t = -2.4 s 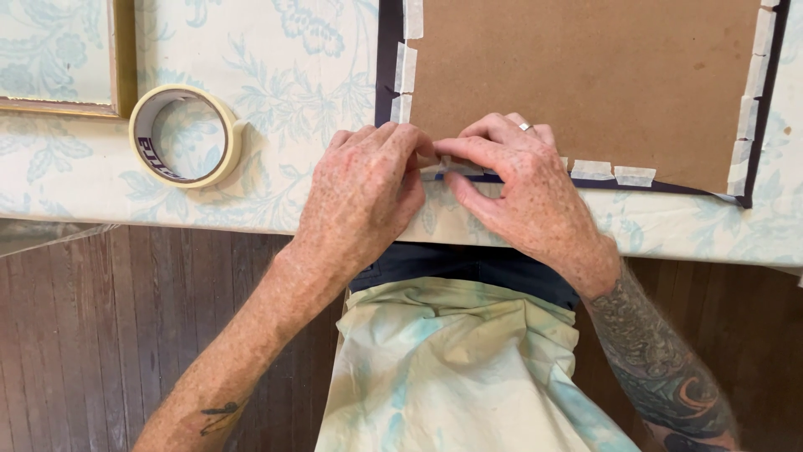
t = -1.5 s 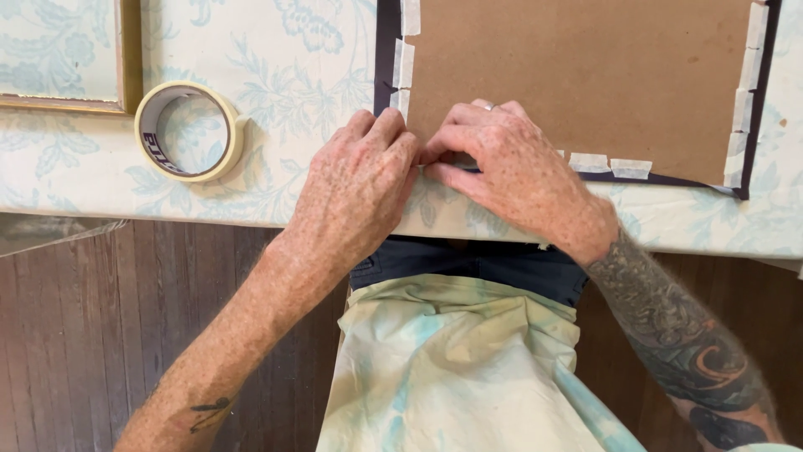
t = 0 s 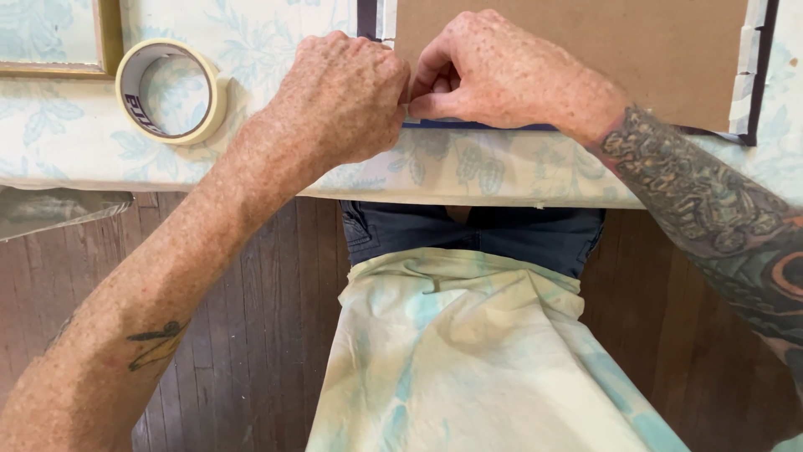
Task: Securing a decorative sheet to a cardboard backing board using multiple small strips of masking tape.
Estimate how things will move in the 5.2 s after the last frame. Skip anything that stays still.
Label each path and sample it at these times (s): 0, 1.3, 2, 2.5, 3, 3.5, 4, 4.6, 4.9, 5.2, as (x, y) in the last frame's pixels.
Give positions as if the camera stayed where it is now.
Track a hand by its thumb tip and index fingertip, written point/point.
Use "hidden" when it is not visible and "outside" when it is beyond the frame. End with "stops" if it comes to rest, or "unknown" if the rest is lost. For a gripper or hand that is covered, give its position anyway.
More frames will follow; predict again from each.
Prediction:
roll of masking tape: (171, 92) (171, 92) (171, 92) (171, 92) (171, 92) (171, 92) (171, 92) (188, 92) (189, 87) (208, 86)
left hand: (382, 102)/(369, 112) (405, 108)/(398, 87) (383, 109)/(387, 98) (404, 138)/(389, 113) (397, 133)/(400, 113) (415, 153)/(396, 77) (197, 148)/(167, 103) (228, 120)/(221, 58) (240, 93)/(252, 65) (266, 77)/(275, 80)
right hand: (405, 113)/(422, 117) (403, 124)/(443, 107) (426, 101)/(442, 87) (403, 116)/(445, 117) (443, 55)/(452, 60) (422, 114)/(432, 121) (300, 113)/(275, 73) (241, 90)/(221, 58) (277, 82)/(266, 55) (281, 75)/(277, 46)

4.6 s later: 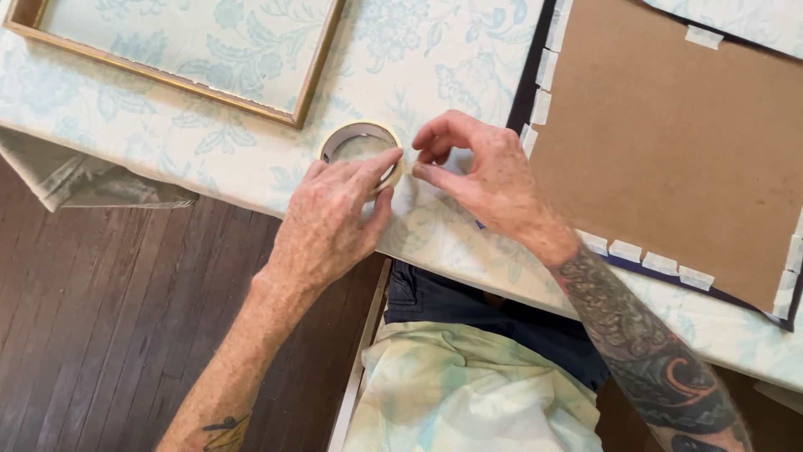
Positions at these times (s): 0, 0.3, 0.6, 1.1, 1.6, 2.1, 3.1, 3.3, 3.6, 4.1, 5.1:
roll of masking tape: (361, 158) (370, 157) (388, 164) (393, 168) (388, 172) (352, 132) (371, 148) stops
small masking tape strip: hidden hidden hidden hidden (447, 163) (542, 165) (556, 204) (520, 192) (508, 188) (498, 198) (512, 182)
left hand: (387, 190)/(407, 147) (411, 176)/(430, 159) (441, 172)/(443, 175) (446, 164)/(441, 168) (438, 157)/(441, 173) (405, 150)/(411, 125) (489, 211)/(499, 205) (491, 211)/(500, 207) (494, 214)/(492, 212) (486, 210)/(480, 211) (493, 213)/(482, 217)
right hand: (412, 174)/(412, 149) (452, 181)/(453, 161) (459, 178)/(461, 156) (449, 166)/(450, 151) (439, 164)/(438, 159) (539, 168)/(553, 164) (527, 241)/(572, 179) (509, 239)/(539, 176) (512, 226)/(526, 179) (510, 220)/(514, 176) (505, 225)/(534, 155)

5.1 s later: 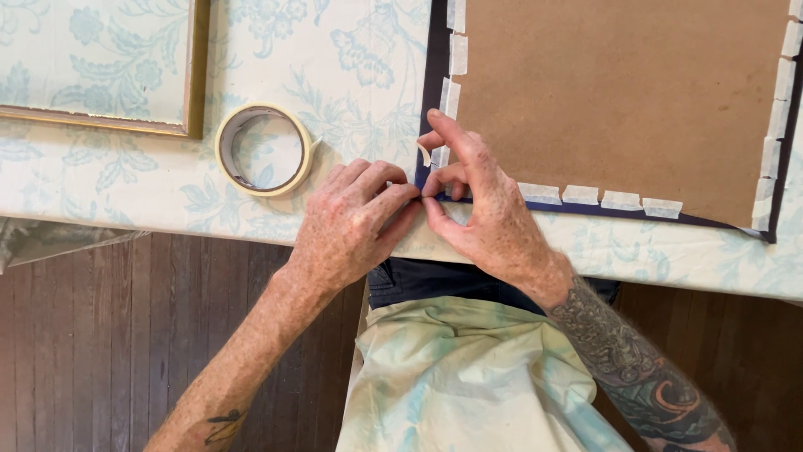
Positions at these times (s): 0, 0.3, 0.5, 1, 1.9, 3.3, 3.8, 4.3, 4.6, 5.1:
small masking tape strip: (424, 153) (425, 147) (424, 151) (457, 200) (432, 206) (429, 206) (442, 210) stops
left hand: (415, 191)/(403, 198) (416, 194)/(410, 196) (419, 195)/(411, 196) (421, 194)/(414, 196) (441, 163)/(451, 169) unknown
right hand: (432, 199)/(434, 121) (429, 196)/(444, 126) (434, 199)/(442, 137) (459, 202)/(462, 200) (433, 198)/(442, 200) (432, 196)/(442, 206) (434, 195)/(441, 196) (429, 192)/(445, 193) (430, 192)/(446, 194) (425, 196)/(459, 196)

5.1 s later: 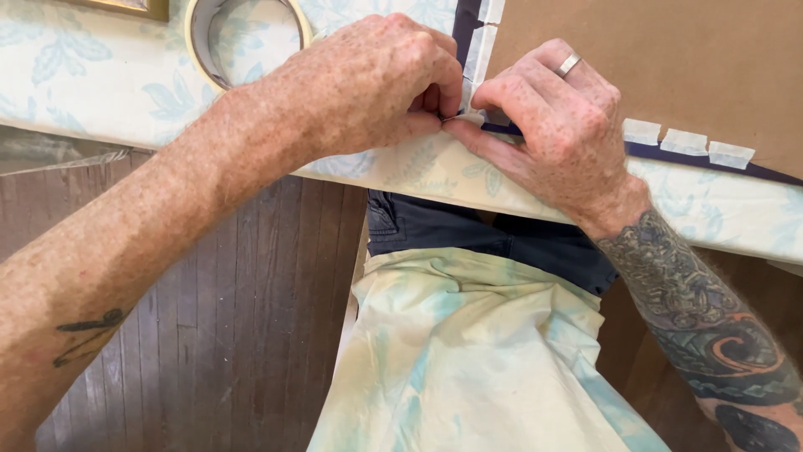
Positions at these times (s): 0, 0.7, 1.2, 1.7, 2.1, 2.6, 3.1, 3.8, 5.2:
small masking tape strip: (467, 118) (464, 114) (461, 115) (468, 115) (465, 115) (453, 114) (461, 108) hidden (453, 107)
left hand: (434, 121)/(436, 123) (434, 114)/(442, 116) (430, 115)/(435, 114) (450, 112)/(447, 111) (449, 114)/(444, 108) (453, 110)/(445, 110) (437, 90)/(419, 91) (443, 80)/(429, 91) (431, 112)/(455, 83)
right hand: (445, 106)/(488, 108) (453, 119)/(469, 108) (460, 125)/(462, 106) (476, 126)/(472, 101) (468, 138)/(464, 102) (457, 118)/(473, 106) (462, 105)/(472, 105) (450, 111)/(472, 102) (462, 110)/(470, 107)

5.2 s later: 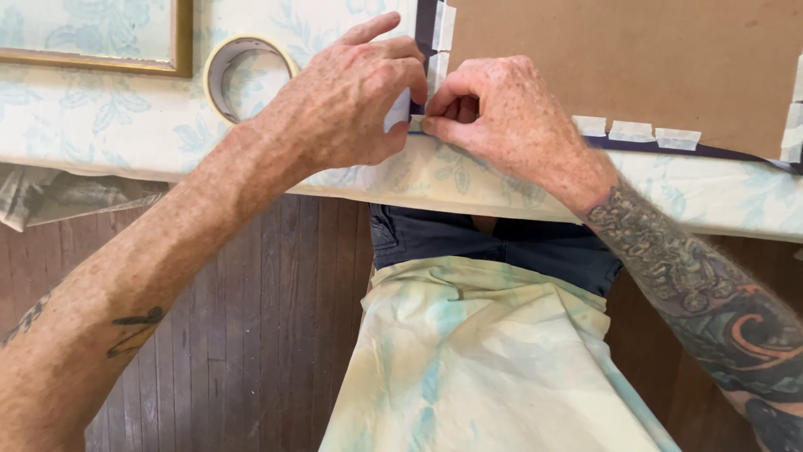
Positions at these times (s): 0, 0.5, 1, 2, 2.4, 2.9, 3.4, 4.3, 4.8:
left hand: (402, 129)/(420, 104) (426, 112)/(408, 111) (430, 109)/(407, 101) (421, 122)/(411, 97) (420, 119)/(413, 98) (417, 140)/(411, 85) (416, 122)/(402, 102) (436, 163)/(404, 125) (414, 162)/(389, 147)
right hand: (425, 125)/(432, 122) (419, 120)/(434, 119) (421, 121)/(440, 119) (427, 125)/(444, 121) (437, 131)/(457, 115) (446, 127)/(456, 113) (472, 143)/(436, 117) (413, 110)/(432, 120) (406, 104)/(423, 118)

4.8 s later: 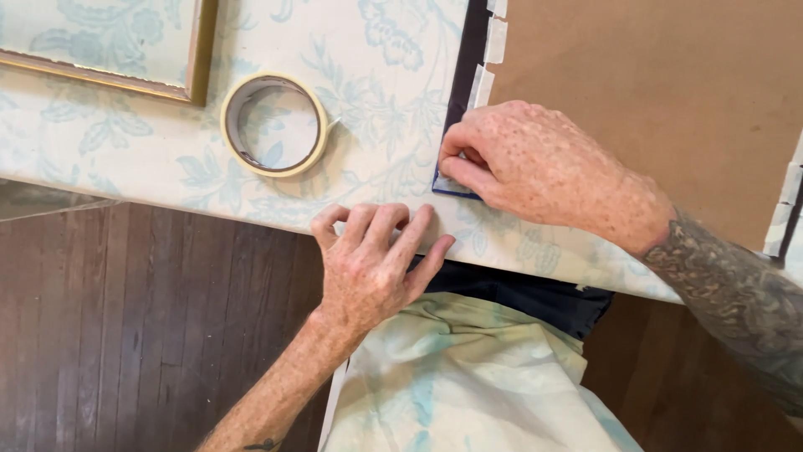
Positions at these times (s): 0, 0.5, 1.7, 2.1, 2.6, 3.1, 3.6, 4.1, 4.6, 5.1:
roll of masking tape: (276, 123) (276, 123) (276, 123) (276, 123) (276, 123) (276, 123) (276, 123) (276, 123) (276, 123) (278, 145)
brown backing board wrapped in navy sheet: (646, 85) (646, 85) (646, 85) (646, 85) (646, 85) (646, 85) (646, 85) (666, 72) (644, 46) (629, 47)
left hand: (452, 228)/(427, 210) (463, 237)/(431, 238) (482, 224)/(462, 199) (479, 224)/(465, 194) (451, 223)/(458, 189) (511, 238)/(483, 176) (497, 234)/(480, 181) (504, 212)/(490, 155) (487, 193)/(442, 127) (315, 192)/(287, 142)
right hand: (445, 165)/(457, 175) (437, 164)/(449, 178) (479, 172)/(484, 173) (477, 171)/(485, 171) (541, 166)/(536, 177) (560, 198)/(551, 201) (774, 197)/(772, 176) outside outside (723, 207)/(734, 184)

